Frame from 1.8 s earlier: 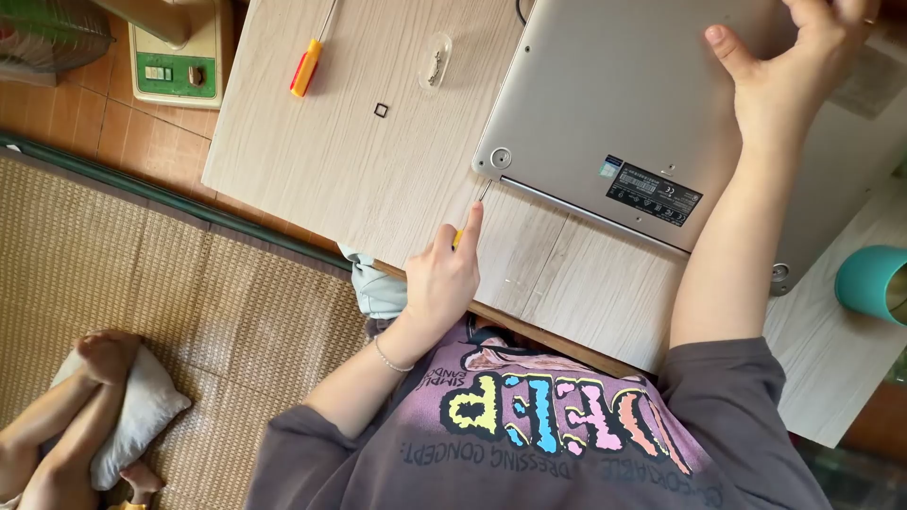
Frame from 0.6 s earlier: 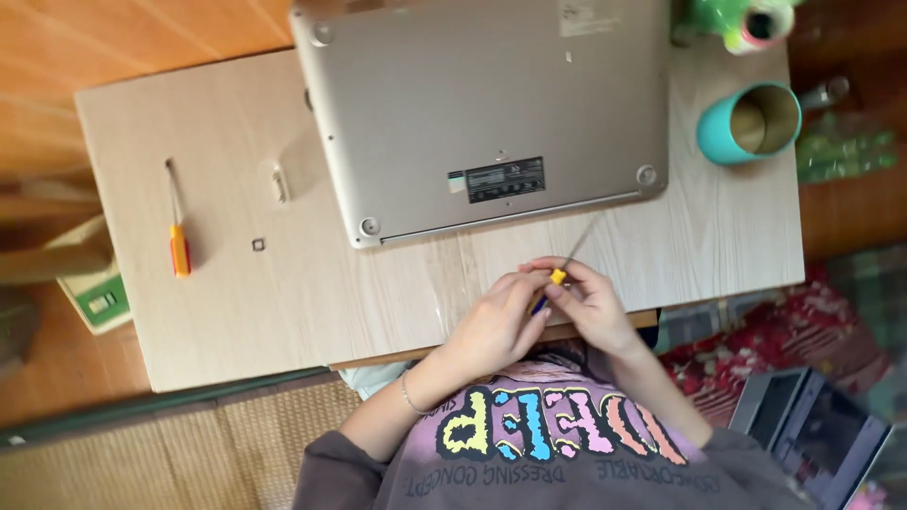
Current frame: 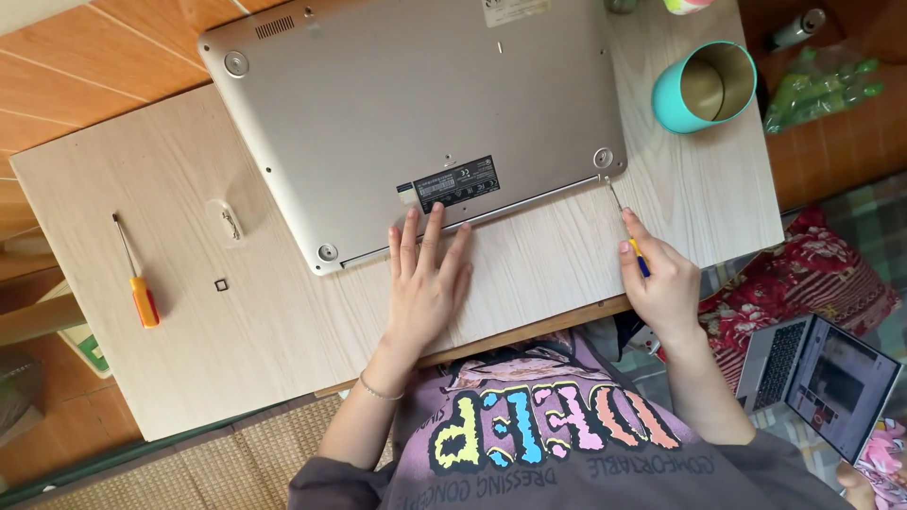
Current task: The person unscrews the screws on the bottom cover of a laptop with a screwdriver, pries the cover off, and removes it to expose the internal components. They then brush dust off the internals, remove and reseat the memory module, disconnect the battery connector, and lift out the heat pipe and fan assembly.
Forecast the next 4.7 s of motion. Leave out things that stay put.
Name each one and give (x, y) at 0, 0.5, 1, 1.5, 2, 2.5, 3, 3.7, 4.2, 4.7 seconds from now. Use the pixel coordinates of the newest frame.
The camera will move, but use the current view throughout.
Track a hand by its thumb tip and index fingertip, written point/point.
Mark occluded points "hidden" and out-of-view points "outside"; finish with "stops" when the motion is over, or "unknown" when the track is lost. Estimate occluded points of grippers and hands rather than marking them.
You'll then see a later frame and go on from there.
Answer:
screwdriver with yellow and blue handle: (631, 238) (632, 238) (634, 228) (635, 227) (641, 226) (650, 215) (629, 234) (628, 230) (620, 229) (616, 228)
left hand: (465, 263)/(464, 225) (460, 263)/(459, 221) (462, 244)/(454, 187) (460, 244)/(453, 190) (459, 244)/(453, 189) (458, 243)/(452, 190) (457, 243)/(452, 193) stops
right hand: (624, 243)/(627, 212) (628, 244)/(628, 211) (634, 237)/(630, 204) (636, 243)/(628, 209) (639, 230)/(633, 204) (652, 222)/(635, 197) (623, 241)/(620, 213) (624, 229)/(620, 207) (616, 234)/(614, 210) (616, 228)/(615, 206)

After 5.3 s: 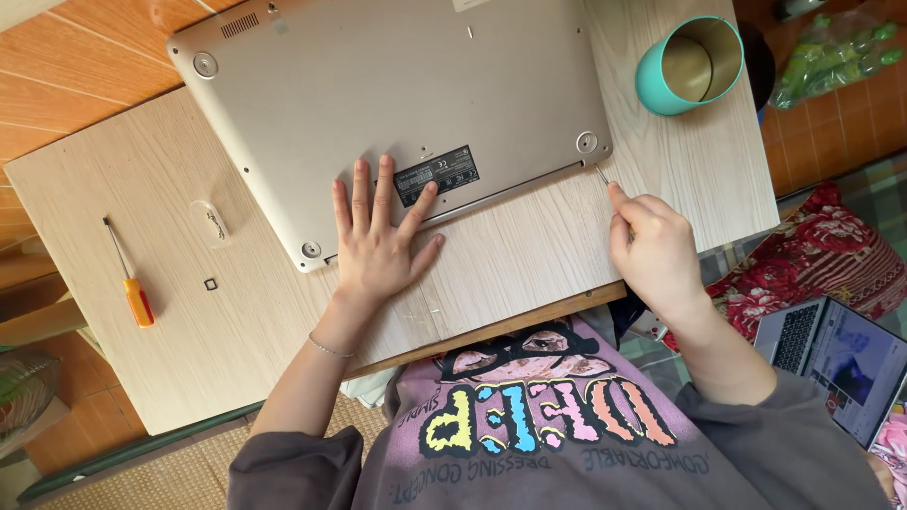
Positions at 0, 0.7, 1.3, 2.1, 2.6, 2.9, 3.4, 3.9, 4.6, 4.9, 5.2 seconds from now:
silver laptop: (397, 95) (397, 95) (397, 95) (405, 80) (417, 94) (409, 182) (381, 189) (405, 162) (415, 135) stops
screwdriver with yellow and blue handle: (622, 210) (623, 250) (421, 277) (243, 186) (282, 208) (353, 342) (369, 352) (346, 319) (301, 319) (317, 353) (319, 349)
left hand: (441, 233)/(434, 181) (448, 243)/(437, 195) (414, 276)/(426, 257) (263, 183)/(249, 180) (296, 203)/(306, 200) (373, 323)/(381, 319) (390, 340)/(396, 349) (364, 308)/(366, 323) (312, 332)/(310, 307) (320, 357)/(323, 337) (320, 354)/(326, 336)
right hand: (618, 215)/(610, 186) (613, 259)/(616, 230) (419, 288)/(416, 275) outside outside outside (404, 4)/outside (479, 6)/outside (457, 160)/(445, 115) (428, 295)/(382, 245) (424, 293)/(380, 249)

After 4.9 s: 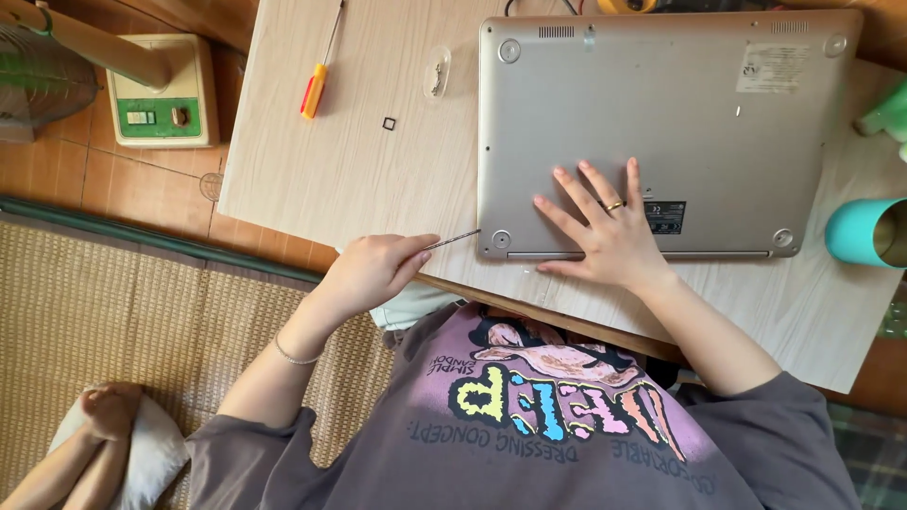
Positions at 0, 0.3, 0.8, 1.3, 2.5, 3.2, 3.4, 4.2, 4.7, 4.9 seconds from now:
screwdriver with yellow and blue handle: (422, 249) (423, 248) (420, 243) (426, 248) (428, 229) (448, 231) (430, 223) (419, 231) (418, 238) (419, 239)
left hand: (426, 255)/(434, 240) (424, 253)/(432, 241) (421, 250)/(429, 234) (415, 264)/(428, 238) (416, 240)/(416, 241) (444, 258)/(442, 262) (420, 230)/(422, 225) (424, 235)/(419, 233) (421, 243)/(422, 238) (424, 243)/(423, 238)

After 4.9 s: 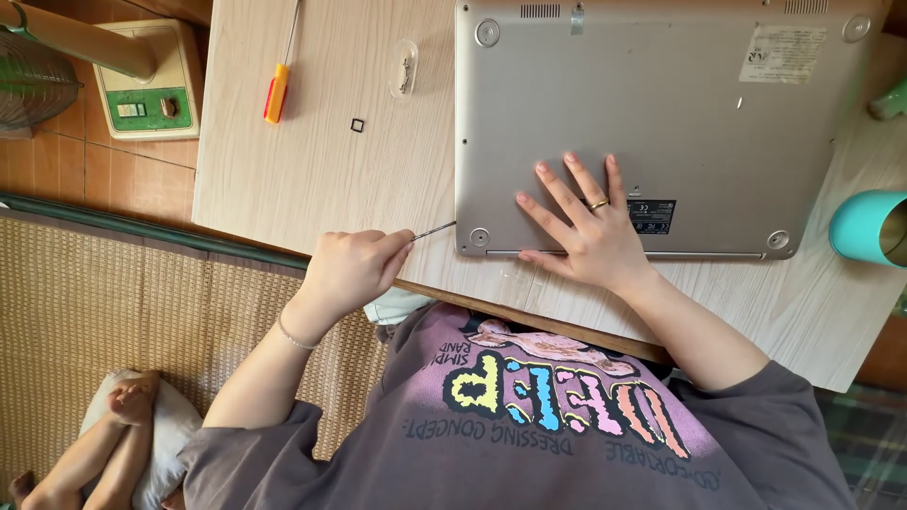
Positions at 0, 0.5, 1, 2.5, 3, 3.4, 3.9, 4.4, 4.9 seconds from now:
silver laptop: (655, 130) (655, 130) (655, 130) (655, 130) (655, 130) (655, 130) (695, 129) (653, 123) (636, 115)
screwdriver with yellow and blue handle: (402, 241) (409, 238) (389, 224) (406, 155) (413, 155) (410, 159) (459, 49) outside outside
left hand: (408, 246)/(408, 240) (419, 244)/(422, 238) (393, 228)/(391, 223) (399, 166)/(400, 165) (423, 157)/(425, 151) (421, 160)/(419, 154) (472, 62)/(459, 53) outside outside
right hand: (518, 258)/(518, 199) (517, 258)/(521, 199) (517, 258)/(522, 200) (520, 263)/(521, 205) (520, 265)/(522, 208) (518, 268)/(520, 211) (537, 248)/(537, 224) (629, 271)/(597, 246) (691, 268)/(656, 247)

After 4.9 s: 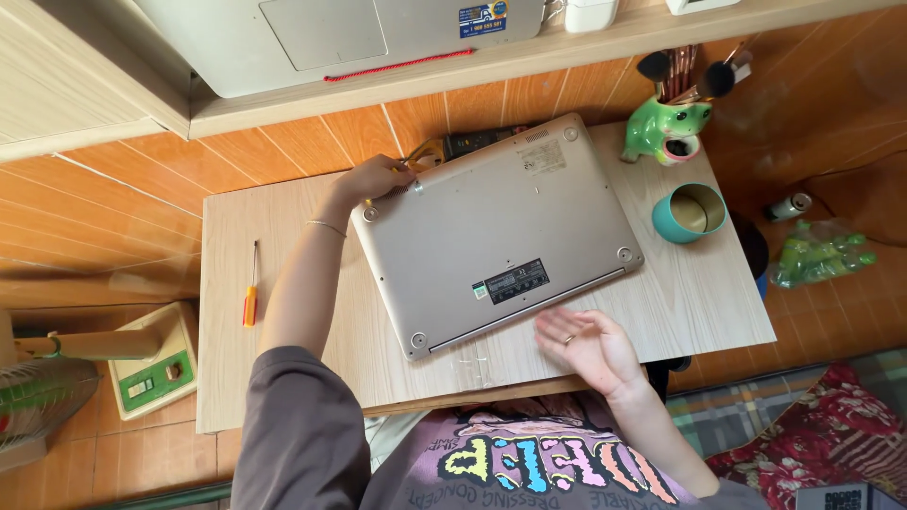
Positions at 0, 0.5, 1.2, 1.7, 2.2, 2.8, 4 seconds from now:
silver laptop: (496, 235) (479, 254) (497, 260) (507, 261) stops
screwdriver with yellow and blue handle: (405, 164) (368, 221) (400, 328) (404, 345) (398, 402) (402, 392) (369, 362)
left hand: (414, 175)/(409, 177) (379, 224)/(381, 229) (412, 320)/(408, 312) (418, 348)/(408, 333) (402, 411)/(407, 387) (407, 397)/(412, 379) (372, 366)/(372, 364)
right hand: (581, 313)/(557, 310) (555, 326)/(539, 307) (584, 283)/(589, 255) (599, 238)/(592, 228) (603, 224)/(593, 220) (599, 227)/(591, 223) (595, 226)/(588, 228)

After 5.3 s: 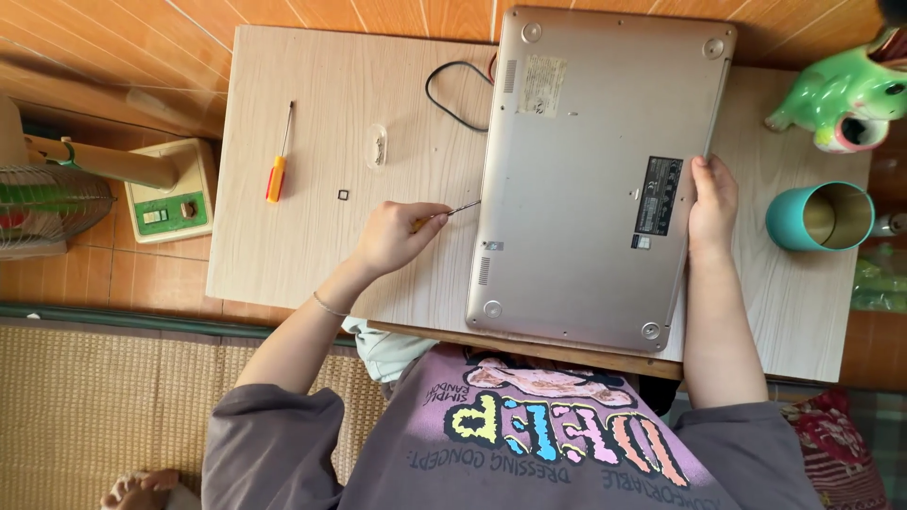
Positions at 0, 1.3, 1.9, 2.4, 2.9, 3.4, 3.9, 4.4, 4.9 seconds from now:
silver laptop: (595, 181) (595, 181) (595, 181) (595, 181) (589, 185) (599, 180) (544, 215) (554, 166) (559, 143)
screwdriver with yellow and blue handle: (435, 217) (416, 158) (439, 137) (442, 136) (463, 154) (470, 198) (468, 301) (501, 265) (507, 242)
left hand: (442, 218)/(444, 211) (419, 163)/(422, 156) (443, 140)/(445, 133) (451, 137)/(451, 134) (474, 159)/(468, 161) (492, 199)/(482, 215) (492, 297)/(487, 326) (524, 263)/(532, 276) (528, 246)/(547, 251)
right hand: (702, 160)/(687, 153) (700, 158)/(686, 150) (699, 156)/(684, 151) (700, 158)/(684, 152) (700, 151)/(683, 152) (716, 128)/(703, 152) (518, 89)/(520, 59) (535, 54)/(537, 30) (530, 31)/(548, 12)

